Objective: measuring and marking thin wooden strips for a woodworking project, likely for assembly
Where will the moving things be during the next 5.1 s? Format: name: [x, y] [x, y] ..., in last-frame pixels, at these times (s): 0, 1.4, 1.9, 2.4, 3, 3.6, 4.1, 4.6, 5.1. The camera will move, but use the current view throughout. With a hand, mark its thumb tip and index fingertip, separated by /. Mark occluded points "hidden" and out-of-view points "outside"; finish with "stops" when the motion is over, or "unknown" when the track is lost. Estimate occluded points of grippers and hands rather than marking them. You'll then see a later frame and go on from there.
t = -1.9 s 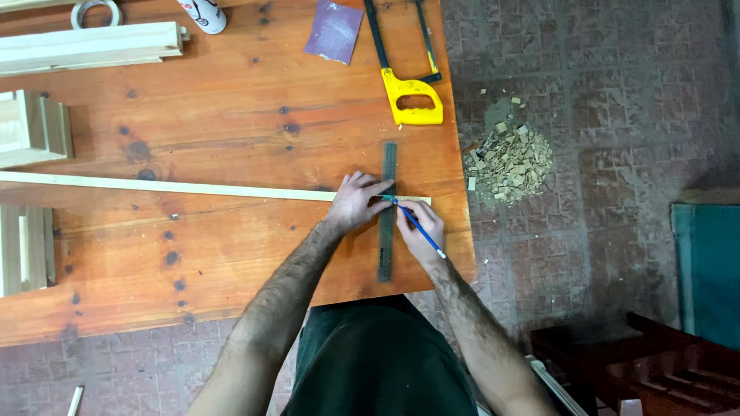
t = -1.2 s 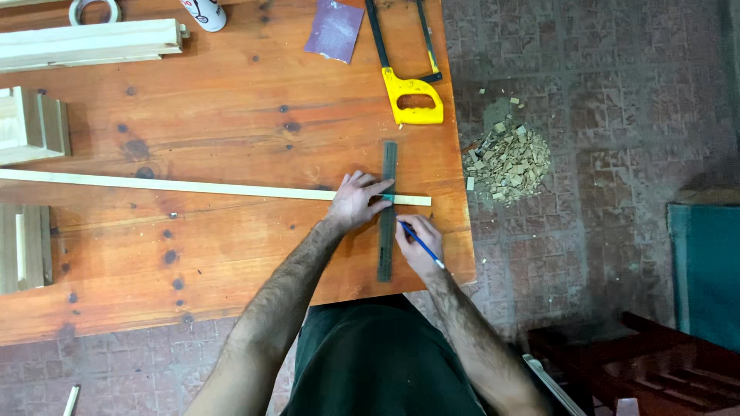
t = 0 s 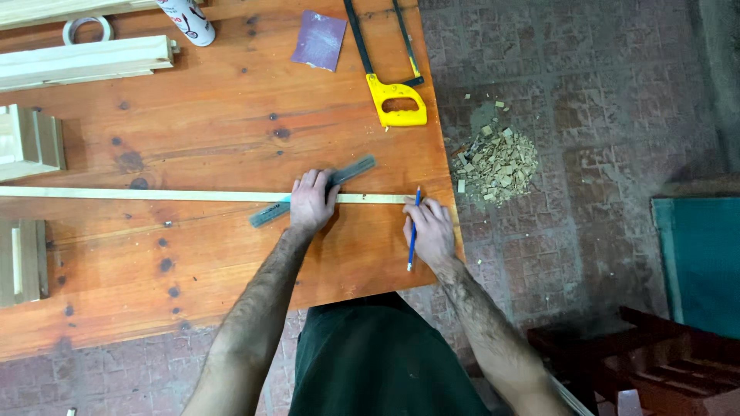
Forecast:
blue pencil: [414, 229] [405, 204] [399, 204] [400, 204] [401, 204] [399, 205] [399, 204] [398, 206] [428, 195]
long thin wooden strip: [203, 196] [195, 208] stops
left hand: [339, 189]/[332, 174] [344, 200]/[347, 187] [348, 200]/[348, 186] [349, 199]/[349, 186] [348, 200]/[348, 186] [349, 199]/[348, 187] [352, 201]/[350, 189] [370, 198]/[369, 189] [371, 198]/[369, 190]
right hand: [407, 217]/[402, 212] [398, 189]/[394, 184] [387, 192]/[388, 187] [389, 194]/[389, 188] [388, 194]/[388, 188] [388, 195]/[387, 188] [388, 195]/[387, 190] [388, 195]/[387, 191] [403, 183]/[395, 175]

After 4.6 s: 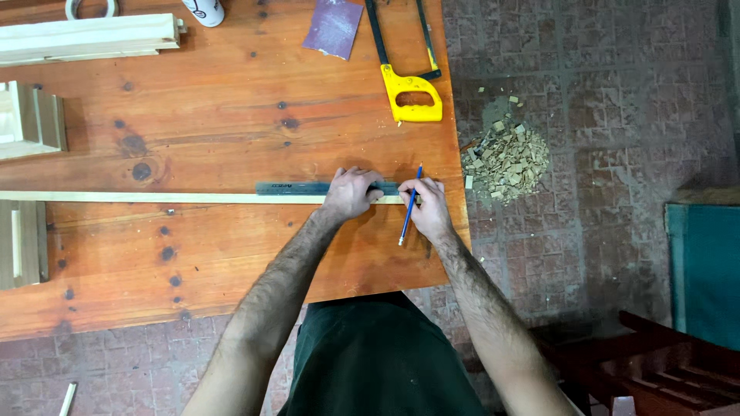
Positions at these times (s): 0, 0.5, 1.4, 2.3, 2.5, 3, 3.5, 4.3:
blue pencil: [410, 206] [443, 197] [435, 195] [433, 196] [434, 197] [424, 201] [420, 207] [417, 205]
right hand: [400, 194]/[399, 189] [417, 183]/[410, 174] [402, 197]/[401, 190] [400, 197]/[400, 191] [400, 197]/[399, 191] [412, 179]/[409, 174] [405, 195]/[406, 186] [402, 197]/[403, 188]

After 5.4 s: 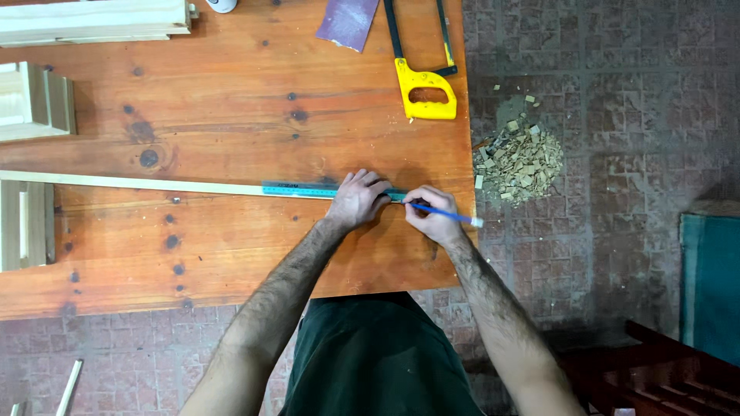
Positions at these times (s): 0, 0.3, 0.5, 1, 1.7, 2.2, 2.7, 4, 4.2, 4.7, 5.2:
blue pencil: [444, 214] [444, 204] [443, 205] [440, 205] [441, 204] [453, 200] [467, 197] [409, 210] stops
left hand: [391, 200]/[390, 187] [391, 200]/[391, 187] [390, 200]/[389, 187] [391, 201]/[390, 187] [390, 200]/[389, 188] [391, 201]/[389, 188] [379, 195]/[378, 185] stops
right hand: [404, 204]/[405, 198] [407, 203]/[408, 198] [405, 204]/[407, 199] [404, 203]/[405, 199] [404, 202]/[404, 199] [411, 198]/[410, 194] [431, 177]/[422, 176] [399, 195]/[403, 191] stops

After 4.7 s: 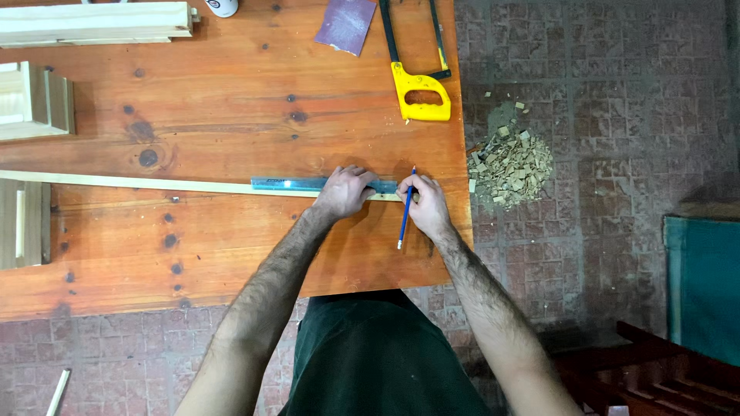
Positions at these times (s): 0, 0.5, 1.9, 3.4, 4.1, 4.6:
blue pencil: [407, 208] [407, 209] [447, 191] [430, 193] [431, 194] [423, 201]
right hand: [397, 192]/[402, 190] [397, 193]/[401, 191] [417, 181]/[411, 166] [396, 194]/[396, 188] [397, 195]/[396, 189] [402, 185]/[400, 180]

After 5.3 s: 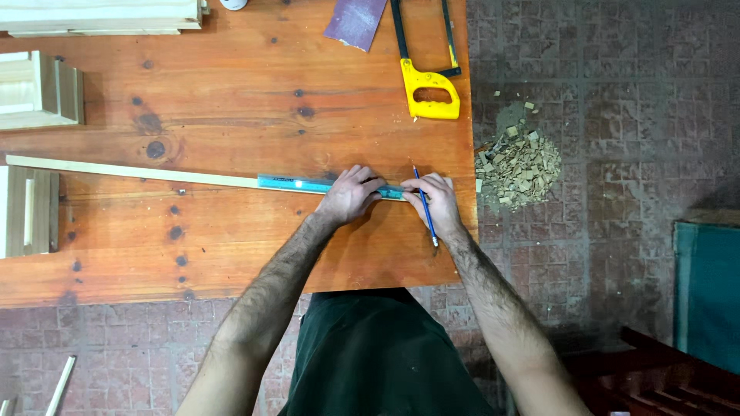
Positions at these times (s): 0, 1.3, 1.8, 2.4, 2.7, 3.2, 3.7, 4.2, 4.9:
translucent green ruler: [331, 187] [332, 188] [331, 189] [330, 188] [331, 188] [330, 188] [331, 189] [332, 189] [315, 193]
blue pencil: [425, 206] [443, 204] [438, 203] [435, 202] [435, 202] [435, 202] [436, 200] [448, 191] [455, 197]
left hand: [382, 198]/[384, 183] [382, 198]/[383, 184] [382, 198]/[383, 185] [382, 197]/[383, 184] [383, 197]/[382, 185] [383, 197]/[383, 184] [384, 197]/[384, 184] [384, 198]/[384, 184] [355, 177]/[359, 163]
right hand: [402, 194]/[402, 185] [407, 192]/[406, 183] [400, 199]/[401, 194] [399, 201]/[400, 195] [399, 201]/[399, 195] [399, 201]/[400, 196] [400, 200]/[400, 195] [415, 181]/[412, 179] [433, 170]/[422, 171]

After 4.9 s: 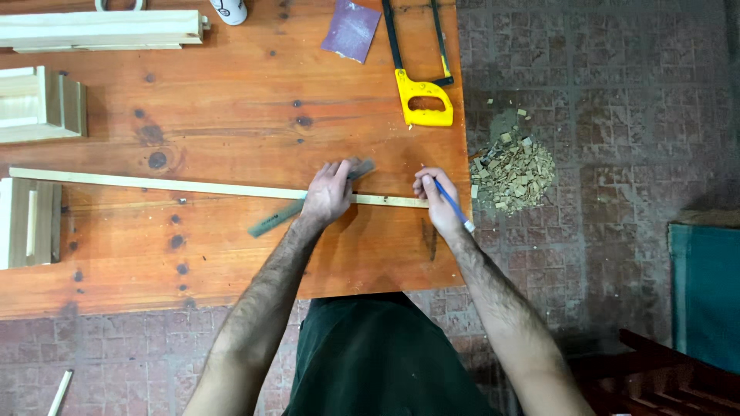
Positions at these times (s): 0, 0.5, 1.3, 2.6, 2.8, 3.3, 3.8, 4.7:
translucent green ruler: [312, 199] [371, 213] [388, 215] [389, 216] [389, 218] stops
blue pencil: [449, 200] [447, 214] [452, 196] [430, 229] [428, 231] [423, 233] [419, 243] [435, 233]
left hand: [351, 183]/[355, 169] [375, 191]/[384, 171] [399, 217]/[397, 180] [398, 223]/[397, 183] stops
right hand: [427, 174]/[416, 176] [426, 204]/[423, 189] [413, 191]/[410, 185] [412, 207]/[410, 204] [410, 208]/[410, 205] [407, 210]/[405, 207] [405, 218]/[404, 215] [428, 207]/[425, 205]

